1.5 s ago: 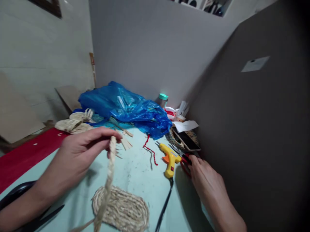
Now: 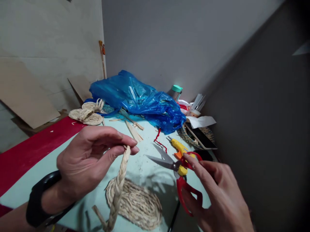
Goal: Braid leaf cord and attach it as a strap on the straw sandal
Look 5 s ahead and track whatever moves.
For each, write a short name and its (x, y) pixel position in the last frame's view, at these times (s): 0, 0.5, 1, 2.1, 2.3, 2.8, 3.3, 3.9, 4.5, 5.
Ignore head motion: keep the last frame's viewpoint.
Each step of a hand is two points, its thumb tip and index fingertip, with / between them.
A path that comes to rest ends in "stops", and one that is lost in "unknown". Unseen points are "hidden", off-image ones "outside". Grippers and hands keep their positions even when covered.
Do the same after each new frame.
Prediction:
braided leaf cord: (120, 182) (107, 162) (129, 175) (123, 174) (129, 175) (133, 172) (136, 173) (137, 177) (133, 178) (132, 178)
red-handled scissors: (179, 169) (162, 159) (155, 161) (157, 162) (162, 161) (164, 160) (163, 161) (161, 163) (159, 161) (158, 162)
left hand: (127, 143)/(131, 142) (135, 137)/(127, 128) (139, 149)/(137, 129) (141, 153)/(144, 141) (137, 139)/(141, 139) (147, 153)/(146, 142) (148, 157)/(146, 148) (150, 161)/(147, 152) (147, 159)/(145, 155) (146, 159)/(144, 156)
right hand: (187, 178)/(186, 154) (168, 172)/(162, 159) (158, 173)/(152, 162) (162, 168)/(155, 160) (167, 163)/(161, 154) (172, 160)/(166, 150) (170, 162)/(165, 154) (169, 163)/(164, 157) (166, 159)/(161, 153) (167, 163)/(161, 157)

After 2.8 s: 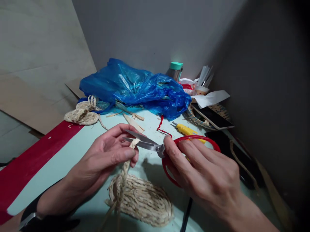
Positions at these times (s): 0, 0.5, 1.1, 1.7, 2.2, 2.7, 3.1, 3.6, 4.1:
braided leaf cord: (124, 171) (130, 172) (133, 175) (131, 175) (131, 176) (131, 176) (126, 178) (123, 172) (125, 201)
red-handled scissors: (164, 151) (164, 153) (162, 155) (161, 152) (161, 152) (161, 154) (169, 139) (183, 137) (212, 170)
left hand: (140, 146)/(140, 133) (143, 150)/(140, 141) (148, 155)/(144, 145) (145, 152)/(142, 148) (145, 152)/(142, 149) (148, 154)/(145, 149) (146, 154)/(140, 145) (143, 151)/(143, 140) (141, 171)/(137, 148)
right hand: (175, 150)/(166, 139) (173, 152)/(166, 143) (171, 153)/(165, 146) (169, 149)/(163, 143) (170, 152)/(164, 146) (171, 151)/(164, 147) (178, 143)/(173, 138) (195, 148)/(184, 135) (226, 184)/(216, 166)

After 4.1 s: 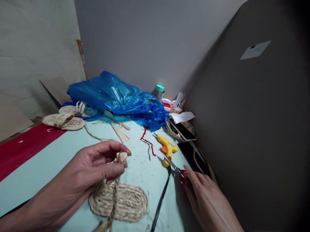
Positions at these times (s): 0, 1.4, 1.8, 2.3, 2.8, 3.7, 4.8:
braided leaf cord: (116, 187) (149, 167) (152, 151) (154, 144) (152, 143) (144, 135) (155, 173)
red-handled scissors: (180, 173) (189, 176) stops
oval woven straw sandal sole: (119, 201) (122, 204) (129, 179) (138, 169) (138, 170) (139, 162) (140, 143)
left hand: (130, 164)/(127, 150) (116, 190)/(116, 186) (132, 173)/(135, 169) (143, 160)/(146, 156) (144, 162)/(144, 162) (144, 153)/(140, 161) (135, 152)/(146, 147)
right hand: (187, 180)/(182, 168) (139, 176)/(140, 179) (144, 159)/(144, 160) (147, 150)/(149, 153) (146, 151)/(146, 155) (144, 155)/(144, 154) (155, 161)/(152, 152)

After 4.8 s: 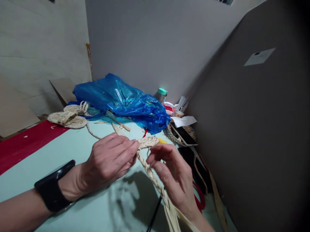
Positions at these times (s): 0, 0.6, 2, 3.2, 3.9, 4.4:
braided leaf cord: (151, 175) (137, 151) (140, 148) (143, 159) (121, 151) (119, 134)
oval woven straw sandal sole: (138, 144) (133, 141) (135, 147) (137, 148) (139, 158) (134, 161)
left hand: (133, 153)/(144, 148) (130, 141)/(136, 139) (138, 142)/(138, 138) (138, 146)/(144, 144) (142, 146)/(141, 147) (137, 142)/(133, 150)
right hand: (151, 163)/(149, 154) (142, 161)/(138, 167) (144, 153)/(142, 162) (167, 140)/(158, 140) (153, 148)/(152, 157) (145, 159)/(142, 157)

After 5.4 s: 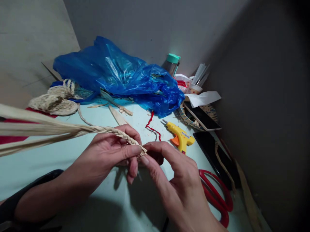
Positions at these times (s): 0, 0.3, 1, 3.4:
braided leaf cord: (114, 131) (118, 132) (114, 140) (101, 138)
left hand: (145, 145)/(141, 147) (144, 148)/(143, 149) (144, 150)/(141, 155) (121, 144)/(122, 146)
right hand: (144, 158)/(142, 158) (148, 157)/(145, 161) (150, 159)/(144, 164) (173, 150)/(181, 141)

